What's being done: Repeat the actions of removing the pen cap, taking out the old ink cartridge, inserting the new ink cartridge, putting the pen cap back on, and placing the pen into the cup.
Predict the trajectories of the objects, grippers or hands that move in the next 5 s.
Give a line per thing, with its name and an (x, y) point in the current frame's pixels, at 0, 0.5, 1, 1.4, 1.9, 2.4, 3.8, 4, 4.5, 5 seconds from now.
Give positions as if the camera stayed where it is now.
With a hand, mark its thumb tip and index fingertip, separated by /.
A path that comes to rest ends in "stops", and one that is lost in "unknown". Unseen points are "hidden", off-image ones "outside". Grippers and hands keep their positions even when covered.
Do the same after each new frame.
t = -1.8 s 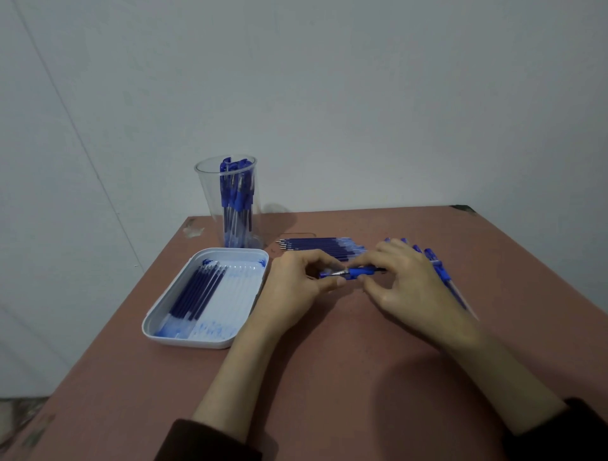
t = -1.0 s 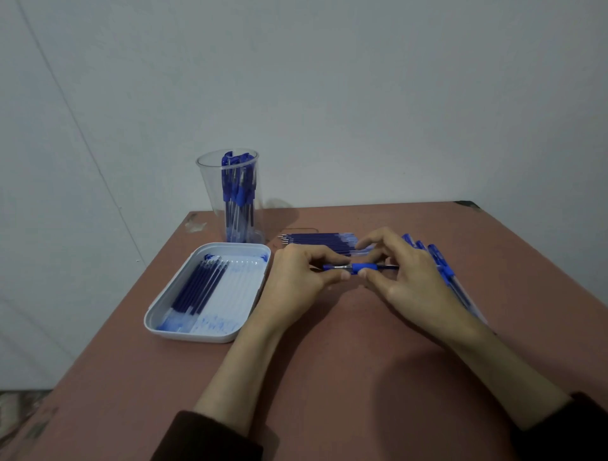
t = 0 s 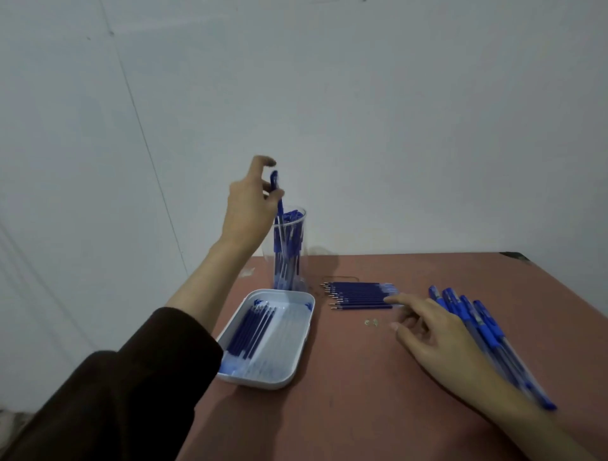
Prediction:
blue gel pen: (280, 217) (285, 246) hidden hidden hidden hidden hidden hidden hidden hidden
blue gel pen: (514, 355) (514, 355) (496, 309) (528, 366) (520, 311) (445, 331) (424, 350) (424, 348) (414, 304) (417, 327)
clear pen cap with blue clip: (485, 317) (485, 317) (496, 315) (503, 315) (480, 278) (407, 316) (396, 348) stops
metal pen tip cone: hidden hidden hidden hidden hidden hidden (385, 297) (381, 296) (398, 285) (383, 305)
left hand: (277, 186)/(274, 163) (286, 205)/(282, 220) (377, 304)/(381, 295) (374, 304)/(377, 294) (367, 299)/(374, 289) (389, 309)/(396, 302) (392, 301)/(403, 298) (389, 299)/(396, 299) (381, 296)/(380, 275) (388, 297)/(387, 298)
right hand: (390, 326)/(383, 303) (396, 323)/(385, 304) (489, 303)/(486, 292) (514, 320)/(508, 312) (491, 290)/(470, 264) (396, 316)/(390, 307) (397, 302)/(398, 345) (392, 306)/(384, 328) (403, 298)/(398, 294) (388, 318)/(387, 306)

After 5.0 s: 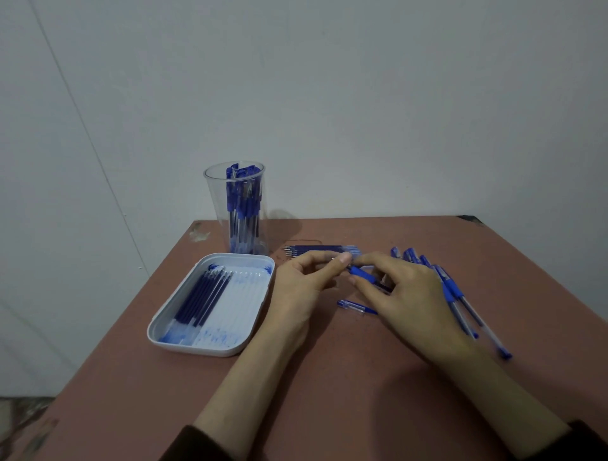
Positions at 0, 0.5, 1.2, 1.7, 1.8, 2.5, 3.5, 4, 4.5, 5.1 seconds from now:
blue gel pen: (378, 283) (392, 275) (392, 276) (397, 272) (394, 273) (415, 264) (394, 274) stops
metal pen tip cone: (344, 263) (338, 278) (331, 296) stops
blue ink cartridge: hidden (359, 260) (359, 261) (339, 270) (336, 272) (340, 273) (330, 272) (330, 272) (330, 272) hidden
blue ink cartridge: hidden hidden hidden hidden hidden hidden hidden hidden (233, 282) (309, 243)
left hand: (350, 256)/(348, 258) (332, 261)/(327, 259) (335, 301)/(342, 275) (330, 267)/(337, 261) (342, 270)/(347, 259) (321, 265)/(324, 264) (209, 272)/(212, 263) (212, 285)/(205, 280) (223, 276)/(212, 278) (313, 242)/(310, 227)
right hand: (348, 277)/(348, 265) (371, 272)/(368, 265) (370, 274)/(368, 267) (378, 276)/(372, 270) (373, 279)/(371, 273) (395, 259)/(394, 255) (376, 270)/(371, 263) stops

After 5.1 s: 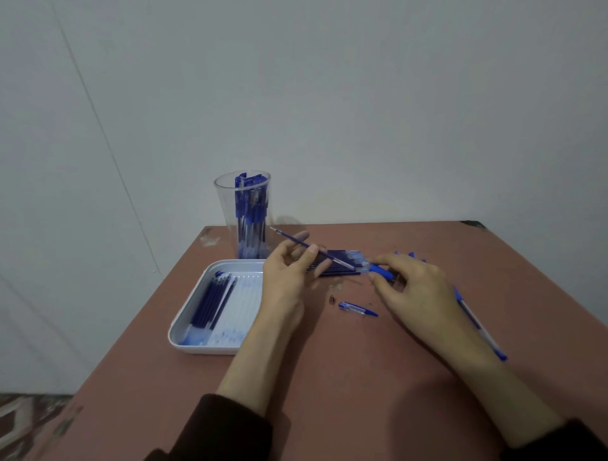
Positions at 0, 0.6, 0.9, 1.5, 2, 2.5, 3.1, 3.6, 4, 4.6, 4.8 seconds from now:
blue gel pen: (391, 277) (390, 281) (388, 283) (415, 273) (409, 278) (389, 278) (380, 275) (380, 273) (379, 270) (379, 280) (379, 274)
metal pen tip cone: (333, 299) (333, 299) (333, 299) (333, 299) (332, 296) (341, 257) (351, 260) (353, 256) (359, 249) (352, 252) (356, 248)
blue ink cartridge: (312, 248) (317, 253) (326, 258) (399, 225) (389, 232) (355, 264) hidden hidden hidden hidden hidden
left hand: (316, 247)/(313, 233) (321, 250)/(319, 240) (332, 254)/(330, 247) (342, 280)/(346, 265) (340, 289)/(344, 280) (341, 262)/(339, 246) (357, 264)/(352, 240) (361, 261)/(365, 254) (358, 258)/(361, 255) (362, 255)/(364, 249) (355, 255)/(359, 256)
right hand: (375, 275)/(370, 269) (374, 279)/(365, 270) (368, 283)/(362, 272) (401, 238)/(390, 235) (391, 245)/(380, 241) (365, 274)/(359, 262) (362, 270)/(362, 270) (361, 267)/(360, 266) (366, 260)/(364, 258) (361, 263)/(356, 265) (364, 261)/(360, 259)

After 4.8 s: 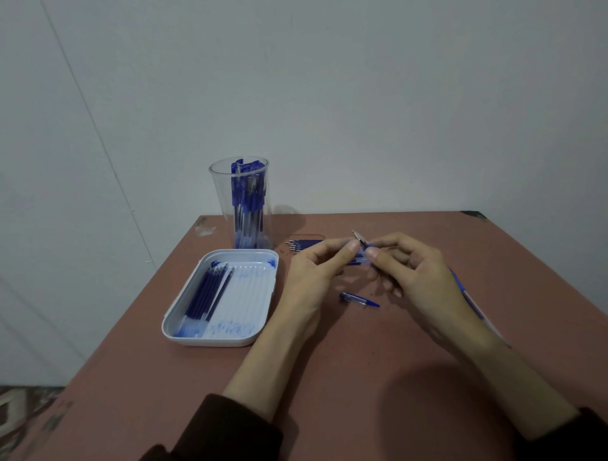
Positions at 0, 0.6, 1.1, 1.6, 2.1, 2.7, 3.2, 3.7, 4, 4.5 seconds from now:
blue gel pen: (382, 263) (386, 277) (408, 260) (403, 268) (393, 274) (388, 276) (311, 236) (207, 128) (206, 124) (244, 190)
clear pen cap with blue clip: (359, 299) (359, 299) (358, 301) (344, 266) (348, 275) (347, 275) (284, 248) (161, 104) (186, 80) hidden
metal pen tip cone: (359, 237) (354, 245) (376, 239) (362, 265) (353, 276) hidden hidden hidden hidden hidden
left hand: (357, 244)/(361, 245) (362, 248)/(364, 247) (364, 305)/(369, 294) (355, 271)/(355, 257) (367, 283)/(366, 266) (359, 279)/(364, 264) (293, 247)/(296, 239) (190, 110)/(176, 97) (197, 88)/(186, 56) (240, 154)/(241, 157)
right hand: (366, 250)/(363, 248) (363, 254)/(363, 258) (385, 251)/(385, 244) (381, 271)/(373, 268) (372, 274)/(358, 255) (363, 275)/(357, 258) (378, 258)/(372, 226) (375, 258)/(368, 229) (371, 266)/(364, 234) (376, 263)/(368, 235)

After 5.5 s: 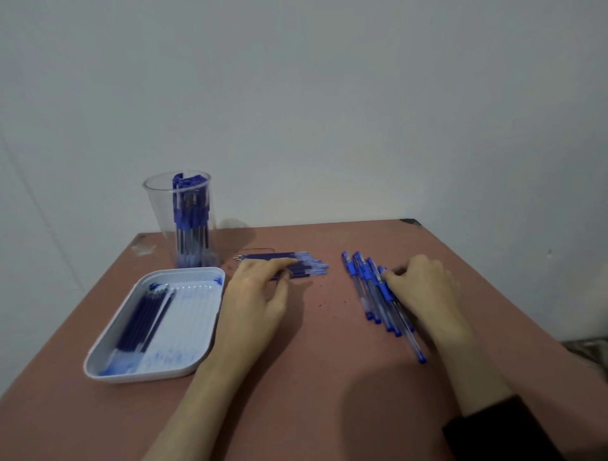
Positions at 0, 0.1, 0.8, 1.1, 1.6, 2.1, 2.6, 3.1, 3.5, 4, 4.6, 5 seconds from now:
blue gel pen: (396, 295) (408, 308) (404, 267) (367, 273) (350, 283) (367, 264) (330, 298) (335, 265) (334, 278) (337, 281) (362, 270) (359, 273)
clear pen cap with blue clip: (384, 273) (389, 272) (396, 260) (331, 255) (308, 272) (323, 329) (322, 348) stops
metal pen tip cone: hidden hidden hidden hidden hidden (337, 242) (298, 253) (308, 246) (297, 262) (296, 270) (305, 311) (307, 315)
left hand: (285, 274)/(296, 259) (287, 275)/(296, 259) (287, 275)/(296, 258) (280, 265)/(290, 253) (298, 278)/(304, 267) (321, 308)/(319, 296) (304, 264)/(319, 254) (294, 257)/(298, 239) (296, 265)/(293, 245) (298, 261)/(301, 265) (310, 317)/(319, 299) (312, 316)/(320, 287)
right hand: (392, 267)/(398, 283) (396, 270)/(401, 286) (404, 260)/(410, 270) (334, 258)/(330, 256) (312, 279)/(308, 265) (340, 255)/(343, 247) (308, 265)/(311, 298) (317, 260)/(308, 256) (308, 274)/(303, 262) (310, 282)/(304, 272) (337, 263)/(337, 254) (333, 266)/(331, 257)

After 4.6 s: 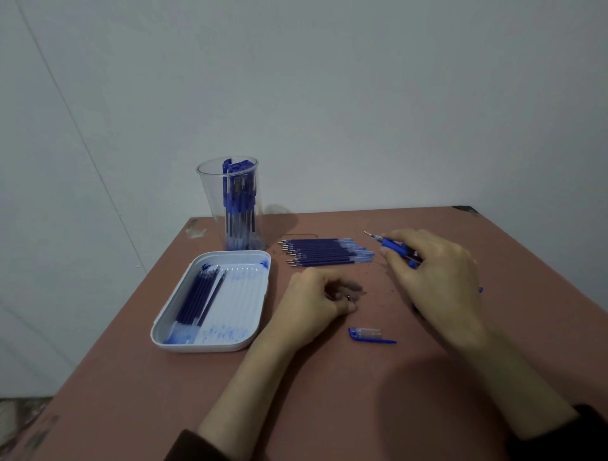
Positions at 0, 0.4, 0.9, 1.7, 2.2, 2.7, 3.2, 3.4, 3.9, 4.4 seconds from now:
blue gel pen: (414, 258) (411, 260) (404, 259) (419, 253) (416, 257) (415, 258) (403, 265) stops
blue ink cartridge: (371, 235) (367, 239) (335, 264) (341, 273) (344, 262) hidden hidden hidden hidden hidden
bunch of blue ink cartridges: (326, 251) (326, 251) (326, 251) (326, 251) (344, 249) (338, 243) (328, 246) stops
left hand: (356, 304)/(366, 286) (359, 303)/(367, 274) (338, 262)/(343, 251) (327, 260)/(329, 253) (338, 251)/(330, 248) (334, 247)/(330, 242) (340, 270)/(324, 212) (338, 260)/(324, 207) (335, 258)/(325, 234) (344, 258)/(344, 235)
right hand: (387, 249)/(386, 240) (382, 252)/(380, 243) (375, 268)/(371, 259) (396, 251)/(391, 245) (389, 252)/(387, 247) (387, 256)/(383, 250) (377, 266)/(373, 262) (376, 265)/(373, 262) stops

